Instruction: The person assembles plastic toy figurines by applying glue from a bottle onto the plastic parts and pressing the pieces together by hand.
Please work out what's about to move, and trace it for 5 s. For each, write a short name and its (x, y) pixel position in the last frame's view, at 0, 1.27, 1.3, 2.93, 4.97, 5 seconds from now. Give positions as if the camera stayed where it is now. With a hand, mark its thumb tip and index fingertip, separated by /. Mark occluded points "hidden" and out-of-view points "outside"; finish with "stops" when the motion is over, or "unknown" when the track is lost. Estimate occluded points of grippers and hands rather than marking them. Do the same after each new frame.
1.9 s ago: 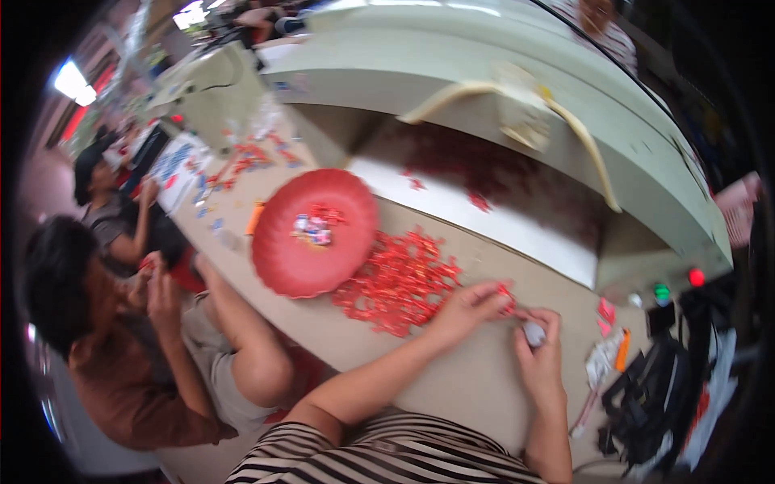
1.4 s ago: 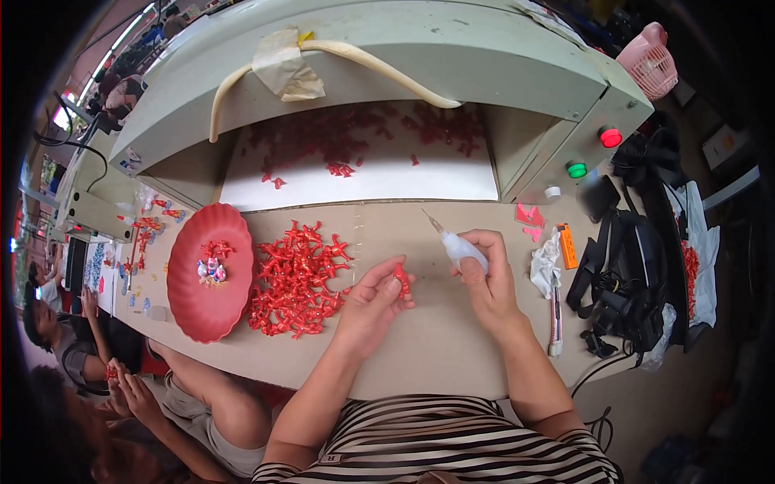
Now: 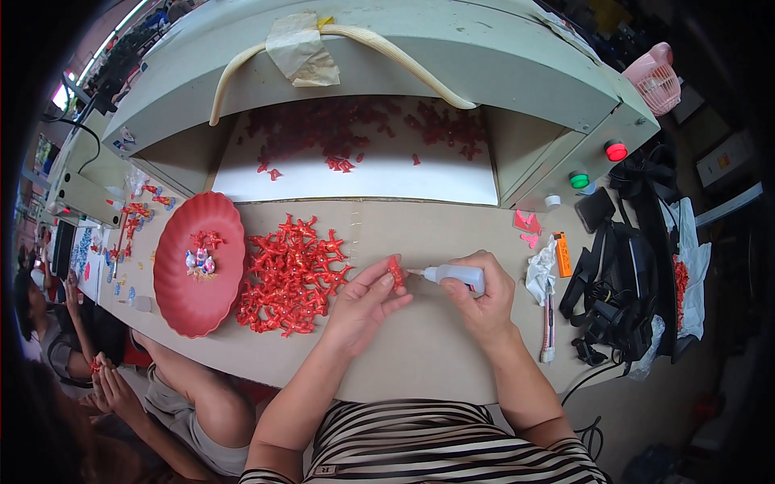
small white glue bottle: (458, 278) (453, 279) (453, 279) (448, 281) (473, 222) (474, 214)
right hand: (442, 282)/(457, 271) (435, 287)/(453, 273) (434, 287)/(453, 273) (431, 290)/(450, 272) (454, 224)/(460, 219) (451, 221)/(456, 215)

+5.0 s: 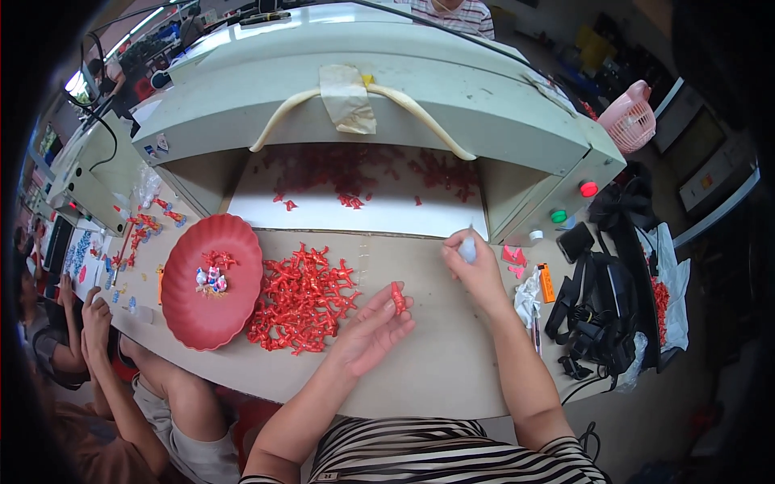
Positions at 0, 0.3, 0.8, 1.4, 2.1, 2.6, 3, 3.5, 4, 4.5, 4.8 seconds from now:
small white glue bottle: (467, 248) (456, 197) (444, 188) (372, 196) (445, 309) (441, 307) (443, 307) (452, 313) (447, 316) (446, 316) (441, 311)
right hand: (448, 254)/(452, 250) (450, 207)/(451, 195) (440, 192)/(443, 180) (371, 207)/(367, 196) (424, 309)/(421, 301) (418, 311)/(413, 306) (420, 310)/(416, 306) (426, 310)/(426, 299) (422, 314)/(422, 300) (424, 314)/(422, 303) (419, 310)/(417, 302)

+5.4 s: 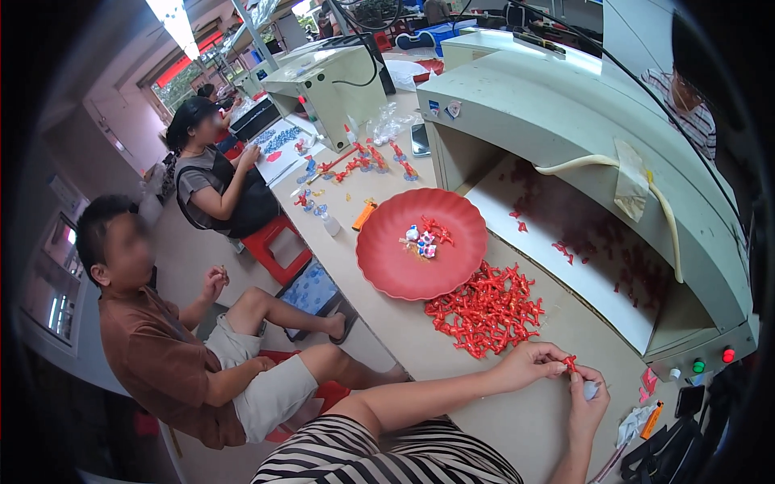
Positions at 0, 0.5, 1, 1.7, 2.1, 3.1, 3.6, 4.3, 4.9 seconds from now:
red figurine body: (569, 362) (564, 363) (560, 362) (558, 359) (555, 359) (554, 353) (568, 360) (559, 366) (561, 366)
left hand: (563, 368)/(570, 363) (558, 371)/(564, 364) (552, 371)/(559, 362) (550, 367)/(557, 359) (548, 367)/(555, 359) (548, 363)/(554, 355) (559, 367)/(566, 357) (556, 354)/(562, 359) (555, 362)/(561, 365)

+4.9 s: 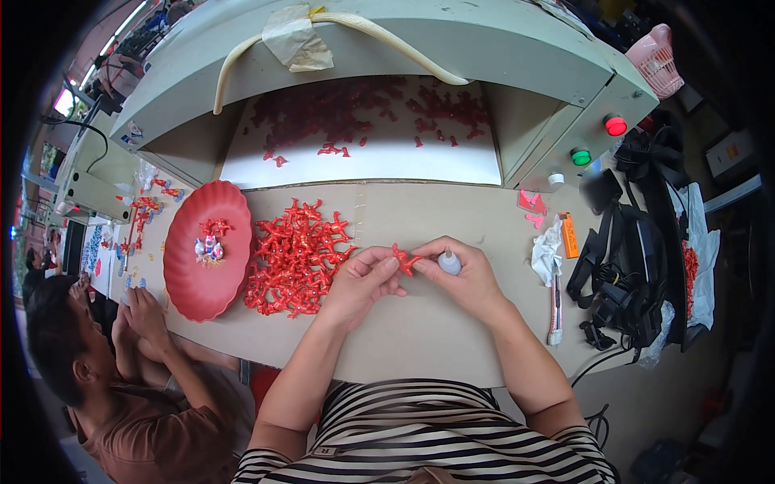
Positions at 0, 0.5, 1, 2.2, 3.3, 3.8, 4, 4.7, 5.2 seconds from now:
small white glue bottle: (449, 263) (447, 262) hidden (454, 251) (460, 238) (466, 239) (469, 236) (458, 257) (455, 259)
red figurine body: (403, 260) (402, 259) (401, 260) (376, 236) (387, 242) (381, 236) (383, 243) (392, 251) (395, 251)
small red figurine limb: (415, 259) (411, 262) (410, 264) hidden (394, 251) (388, 246) hidden hidden hidden
left hand: (393, 262)/(403, 259) (395, 261)/(400, 266) (395, 262)/(400, 265) (377, 246)/(385, 240) (385, 253)/(382, 236) (377, 247)/(376, 232) (383, 251)/(378, 234) (397, 261)/(393, 246) (397, 264)/(393, 248)

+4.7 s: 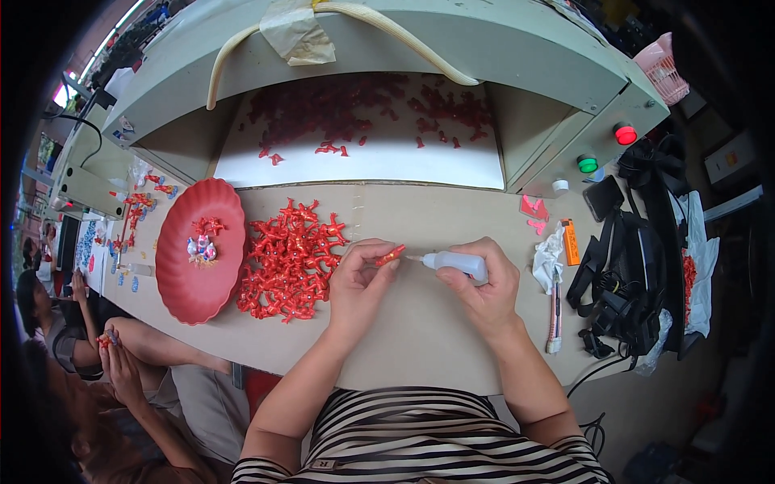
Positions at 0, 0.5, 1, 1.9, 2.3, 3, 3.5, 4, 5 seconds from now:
small white glue bottle: (459, 264) (456, 265) (454, 265) (454, 265) (453, 266) hidden hidden (451, 267) (485, 170)
red figurine body: (391, 255) (393, 255) (394, 257) (395, 258) (395, 258) (395, 257) (395, 256) (394, 258) (383, 240)
left hand: (395, 265)/(391, 249) (396, 268)/(392, 252) (397, 268)/(394, 252) (399, 269)/(393, 253) (399, 270)/(394, 252) (398, 267)/(394, 250) (399, 269)/(393, 252) (399, 268)/(394, 252) (380, 253)/(379, 243)

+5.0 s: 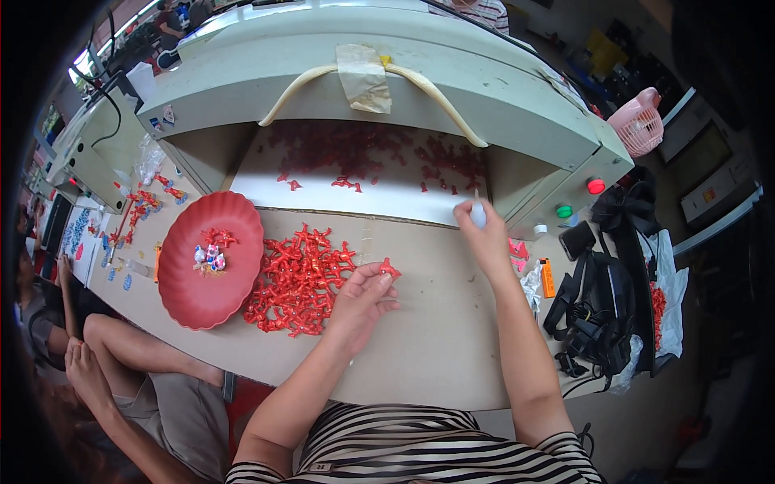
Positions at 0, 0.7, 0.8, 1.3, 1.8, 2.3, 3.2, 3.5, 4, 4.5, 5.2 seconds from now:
small white glue bottle: (478, 214) (453, 177) (455, 176) (482, 260) (465, 288) (466, 285) (457, 301) (456, 303) (453, 303) (451, 302) (447, 294)
red figurine body: (389, 269) (390, 269) (390, 269) (407, 287) (408, 296) (405, 295) (405, 294) (404, 294) (401, 294) (400, 293) (398, 286)
small red figurine limb: hidden hidden hidden (450, 250) (439, 278) (430, 284) (423, 290) (422, 292) (419, 293) (416, 294) (412, 286)
left hand: (386, 280)/(384, 271) (384, 278)/(385, 268) (385, 279)/(386, 268) (405, 295)/(406, 279) (406, 302)/(409, 288) (404, 303)/(406, 285) (404, 303)/(407, 286) (405, 302)/(407, 286) (404, 302)/(404, 287) (401, 301)/(402, 288) (399, 294)/(401, 281)
right hand: (461, 214)/(465, 214) (447, 182)/(455, 161) (448, 182)/(456, 160) (460, 258)/(460, 251) (456, 281)/(443, 274) (442, 286)/(434, 280) (432, 297)/(434, 288) (432, 298)/(433, 289) (429, 301)/(430, 289) (428, 301)/(428, 290) (425, 291)/(424, 284)

